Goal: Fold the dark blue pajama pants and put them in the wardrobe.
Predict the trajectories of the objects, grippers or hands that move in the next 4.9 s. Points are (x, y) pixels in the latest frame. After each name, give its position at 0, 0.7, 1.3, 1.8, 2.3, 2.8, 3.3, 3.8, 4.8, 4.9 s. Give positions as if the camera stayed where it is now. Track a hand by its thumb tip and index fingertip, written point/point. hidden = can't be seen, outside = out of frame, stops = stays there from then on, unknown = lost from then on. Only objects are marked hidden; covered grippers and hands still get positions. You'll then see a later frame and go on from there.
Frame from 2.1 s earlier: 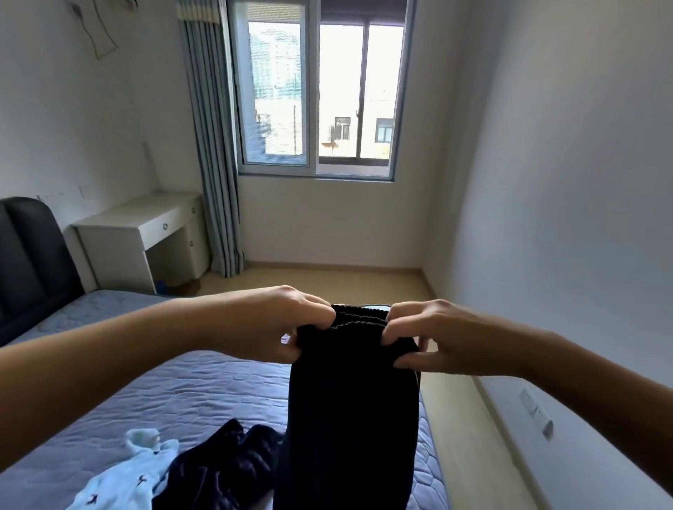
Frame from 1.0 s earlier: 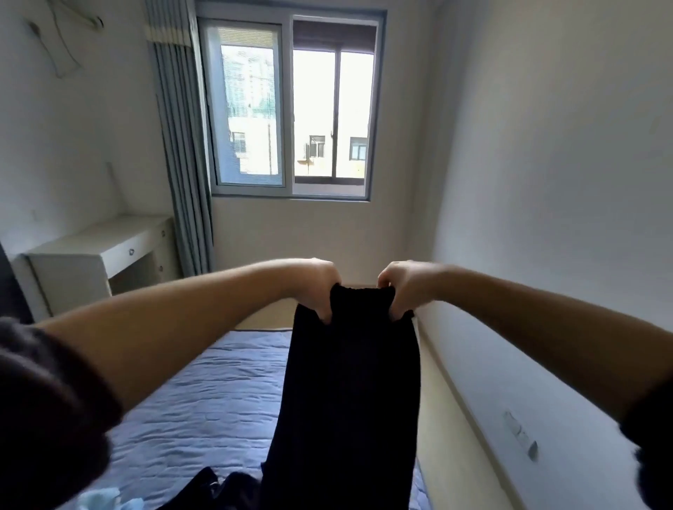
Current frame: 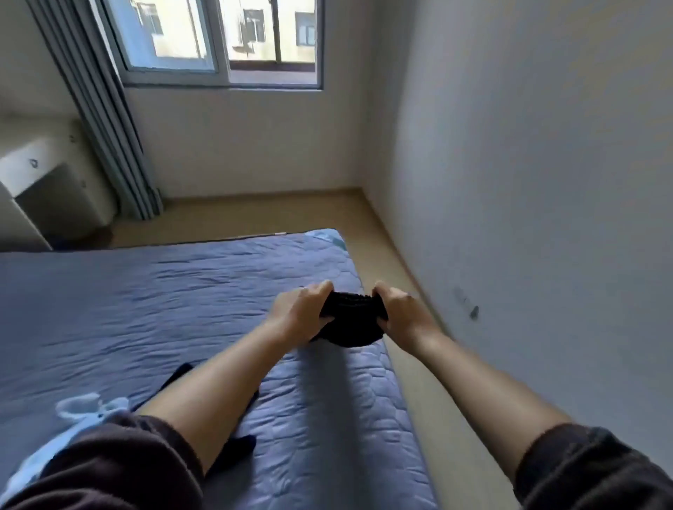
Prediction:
dark blue pajama pants: (351, 324) outside (337, 433) (328, 419) (327, 427) (331, 437) (340, 459) (335, 408) (339, 431) (344, 439)
left hand: (334, 312)/(326, 294) outside (325, 415)/(319, 423) (309, 350)/(305, 348) (306, 427)/(297, 430) (318, 499)/(311, 501) outside (301, 399)/(308, 397) (320, 426)/(315, 430) (322, 432)/(316, 435)
right hand: (378, 312)/(378, 301) outside (360, 410)/(355, 409) (339, 349)/(340, 356) (351, 423)/(355, 424) (366, 483)/(365, 482) outside (370, 384)/(360, 386) (361, 427)/(360, 421) (367, 431)/(367, 419)

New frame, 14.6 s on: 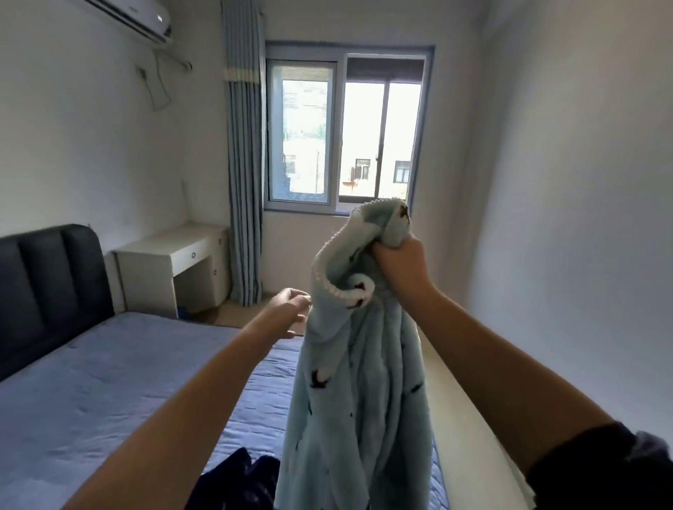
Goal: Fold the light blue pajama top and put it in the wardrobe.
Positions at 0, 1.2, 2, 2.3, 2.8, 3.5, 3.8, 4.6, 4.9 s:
light blue penguin pajama top: (357, 379) outside outside outside outside outside outside outside outside
navy plush garment with white piping: (237, 484) (237, 484) outside outside outside stops
left hand: (318, 295)/(315, 299) (311, 428)/(311, 422) (196, 503)/outside (141, 474)/(138, 480) outside outside outside (322, 449)/(323, 445) outside/(308, 498)
right hand: (371, 242)/(375, 244) (372, 412)/(387, 399) outside (152, 483)/(155, 472) outside outside outside (360, 457)/(359, 450) outside/(362, 494)

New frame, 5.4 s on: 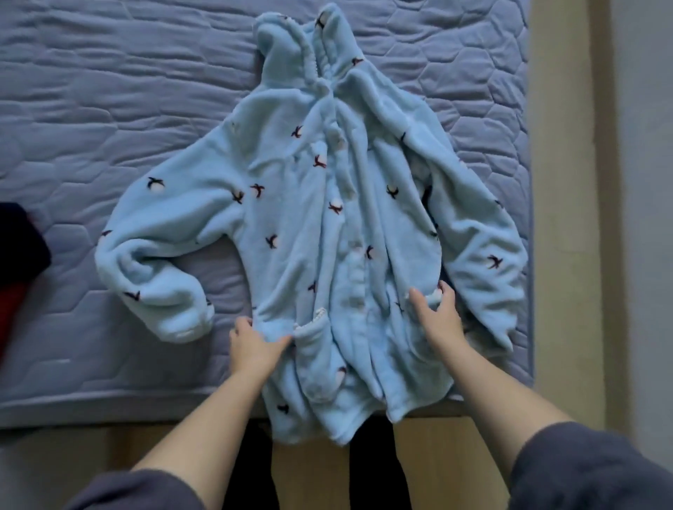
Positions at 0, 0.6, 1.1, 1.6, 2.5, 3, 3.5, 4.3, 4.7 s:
light blue penguin pajama top: (336, 237) (330, 244) (325, 240) (186, 195) (213, 176) (275, 230) (312, 241) (296, 247) (309, 242)
left hand: (291, 337)/(255, 327) (190, 385)/(147, 363) (169, 288)/(156, 300) outside outside (93, 310)/(100, 293) (225, 390)/(200, 387) (149, 430)/(145, 423) (301, 395)/(291, 385)
right hand: (409, 290)/(435, 279) (415, 402)/(445, 376) (272, 284)/(278, 252) (90, 230)/(84, 171) (114, 215)/(112, 188) (207, 306)/(206, 267) (282, 348)/(299, 329) (273, 400)/(285, 397) (402, 382)/(440, 372)

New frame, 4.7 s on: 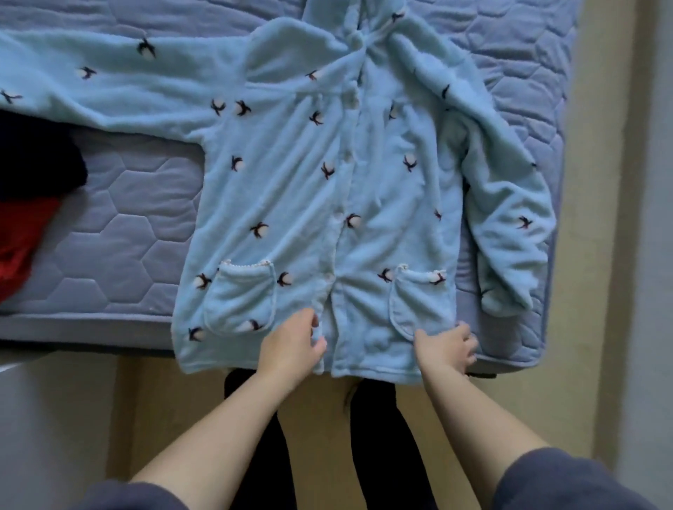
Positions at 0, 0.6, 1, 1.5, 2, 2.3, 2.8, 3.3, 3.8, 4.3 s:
light blue penguin pajama top: (334, 195) (350, 194) (357, 197) (356, 197) (343, 195) (346, 183) (364, 169) (383, 127) (378, 120) (357, 169)
left hand: (322, 332)/(313, 322) (331, 339)/(330, 344) (326, 338)/(325, 343) (324, 331)/(317, 339) (467, 251)/(461, 258) (499, 227)/(494, 234) (501, 138)/(490, 131) (454, 74)/(459, 74) (496, 37)/(485, 37) (523, 148)/(524, 117)
right hand: (420, 331)/(457, 326) (469, 338)/(457, 325) (486, 374)/(470, 352) (474, 379)/(474, 383) (536, 267)/(543, 270) outside (594, 210)/(577, 199) (558, 130)/(558, 144) (575, 129)/(588, 134) (613, 179)/(619, 175)

